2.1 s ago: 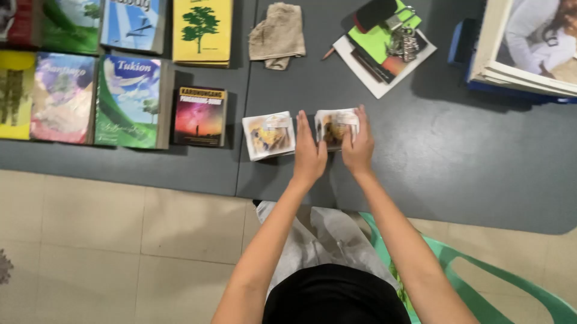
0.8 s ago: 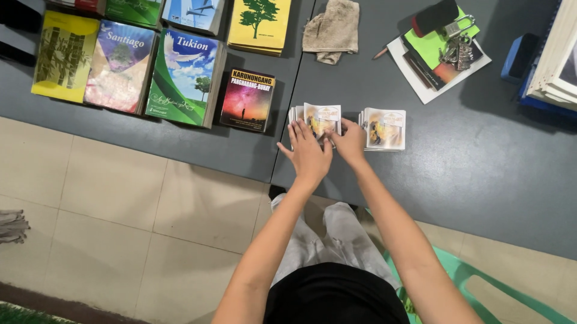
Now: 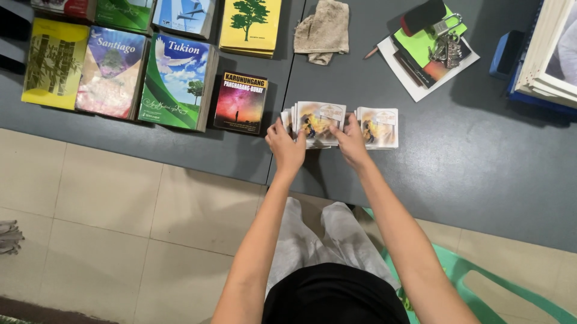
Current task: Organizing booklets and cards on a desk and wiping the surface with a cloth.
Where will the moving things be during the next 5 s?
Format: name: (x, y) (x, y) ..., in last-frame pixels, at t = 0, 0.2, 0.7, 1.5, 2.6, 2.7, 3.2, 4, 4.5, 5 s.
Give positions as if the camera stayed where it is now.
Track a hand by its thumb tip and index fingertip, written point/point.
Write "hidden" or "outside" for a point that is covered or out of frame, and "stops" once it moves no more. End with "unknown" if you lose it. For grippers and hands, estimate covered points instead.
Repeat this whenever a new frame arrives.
bunch of small illustrated cards: (320, 123) (320, 120) (321, 127) (322, 125) (321, 129) (320, 130) (356, 115) (378, 126) hidden hidden
left hand: (302, 132)/(278, 118) (301, 126)/(283, 111) (306, 132)/(305, 118) (309, 127)/(305, 123) (302, 138)/(300, 115) (300, 137)/(300, 116) (335, 124)/(330, 102) (366, 139)/(357, 118) (370, 136)/(346, 120) (366, 133)/(339, 113)
right hand: (331, 125)/(336, 115) (333, 122)/(339, 108) (325, 139)/(333, 111) (333, 119)/(335, 115) (330, 136)/(335, 115) (329, 135)/(333, 115) (371, 123)/(379, 108) (391, 133)/(399, 120) (390, 130)/(396, 122) (392, 123)/(409, 107)

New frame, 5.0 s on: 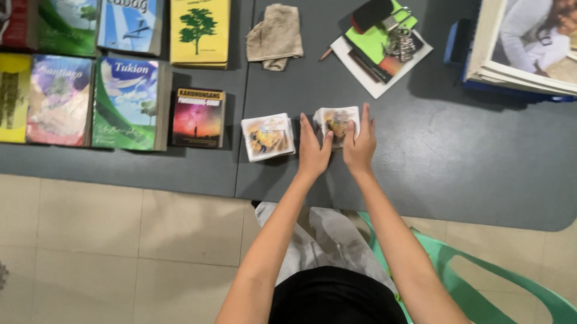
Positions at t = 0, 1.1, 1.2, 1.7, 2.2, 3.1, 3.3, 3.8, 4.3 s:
bunch of small illustrated cards: hidden (271, 135) (272, 134) (272, 133) (283, 135) (273, 142) (273, 143) (281, 126) (341, 124)
left hand: (330, 133)/(301, 115) (275, 154)/(245, 134) (277, 152)/(244, 134) (279, 150)/(250, 133) (263, 143)/(263, 132) (251, 145)/(251, 133) (253, 147)/(252, 135) (263, 135)/(251, 117) (326, 131)/(318, 116)
right hand: (352, 121)/(366, 104) (280, 144)/(285, 126) (279, 144)/(285, 126) (280, 144)/(284, 125) (289, 139)/(305, 112) (292, 141)/(291, 130) (293, 142)/(291, 130) (306, 131)/(307, 122) (364, 125)/(364, 116)

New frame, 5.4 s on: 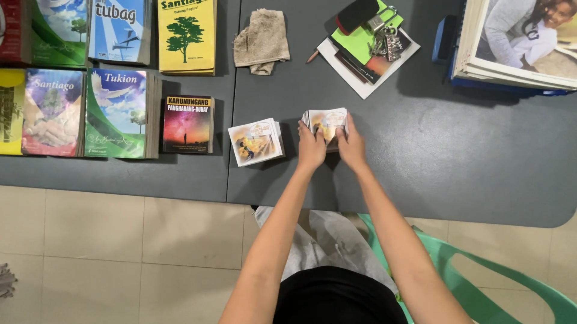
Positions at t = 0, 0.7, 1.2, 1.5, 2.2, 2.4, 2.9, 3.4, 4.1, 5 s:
stack of small illustrated cards: (326, 129) (325, 131) (324, 137) (326, 137) (323, 144) stops
left hand: (320, 129)/(300, 121) (312, 127)/(298, 117) (312, 134)/(305, 129) (314, 134)/(301, 126) (234, 143)/(227, 134) (247, 155)/(239, 148) (259, 159)/(237, 145) (256, 160)/(237, 147) (249, 148)/(242, 135) (235, 151)/(216, 130)
right hand: (338, 129)/(348, 111) (336, 130)/(346, 112) (335, 136)/(345, 117) (337, 136)/(347, 118) (267, 148)/(271, 128) (260, 150)/(272, 128) (264, 153)/(276, 128) (264, 153)/(276, 129) (265, 153)/(281, 126) (270, 150)/(274, 131)

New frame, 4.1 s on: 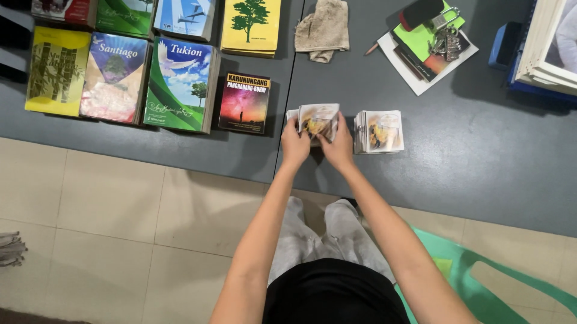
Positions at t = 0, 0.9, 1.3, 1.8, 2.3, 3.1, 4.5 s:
bunch of small illustrated cards: (318, 122) (314, 126) (316, 125) (341, 101) (386, 125) (373, 127) hidden
left hand: (304, 129)/(298, 116) (296, 129)/(282, 106) (297, 127)/(294, 112) (320, 108)/(314, 93) (356, 116)/(347, 109) (365, 126)/(345, 112) (370, 145)/(353, 119)
right hand: (319, 135)/(340, 110) (328, 133)/(336, 113) (329, 132)/(334, 118) (362, 111)/(360, 105) (408, 130)/(407, 121) (392, 127)/(392, 117) (390, 139)/(397, 119)

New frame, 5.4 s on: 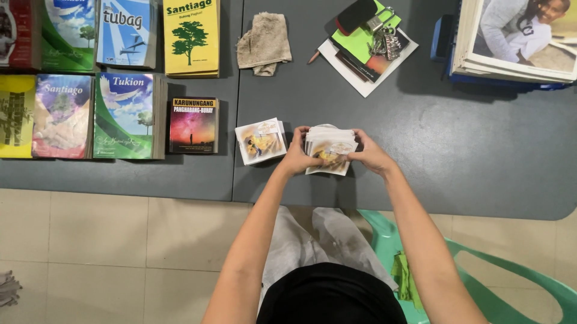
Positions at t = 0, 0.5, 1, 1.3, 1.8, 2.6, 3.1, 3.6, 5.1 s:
stack of small illustrated cards: (329, 149) (330, 136) (327, 139) (323, 139) (324, 147) (329, 143) (335, 148) (337, 150) (328, 150)
left hand: (326, 163)/(310, 128) (323, 156)/(315, 120) (322, 173)/(300, 114) (322, 172)/(292, 114) (322, 176)/(298, 125) (324, 169)/(298, 127) (327, 166)/(302, 128) (329, 173)/(313, 130) (313, 164)/(308, 131)
right hand: (345, 157)/(345, 132) (345, 150)/(349, 121) (337, 130)/(344, 115) (333, 133)/(348, 111) (353, 133)/(342, 118) (359, 136)/(345, 121) (361, 137)/(347, 130) (361, 136)/(349, 131) (336, 165)/(346, 134)

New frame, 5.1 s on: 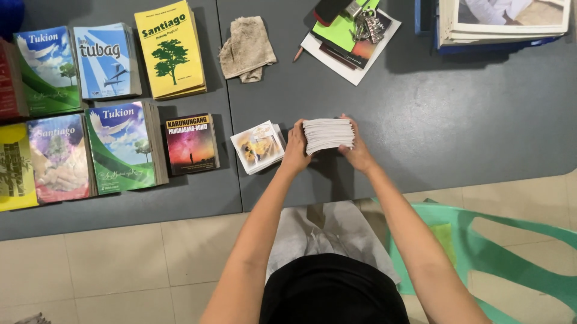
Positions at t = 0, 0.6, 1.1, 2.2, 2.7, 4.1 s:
stack of small illustrated cards: (328, 135) (328, 134) (329, 133) (325, 126) (316, 127) (315, 124)
left hand: (316, 152)/(305, 120) (321, 151)/(300, 114) (325, 156)/(306, 118) (321, 136)/(302, 142) (300, 123)/(273, 117) (242, 150)/(235, 140)
right hand: (338, 148)/(343, 116) (332, 153)/(347, 112) (341, 147)/(347, 114) (338, 135)/(342, 131) (318, 121)/(320, 105) (254, 149)/(270, 127)

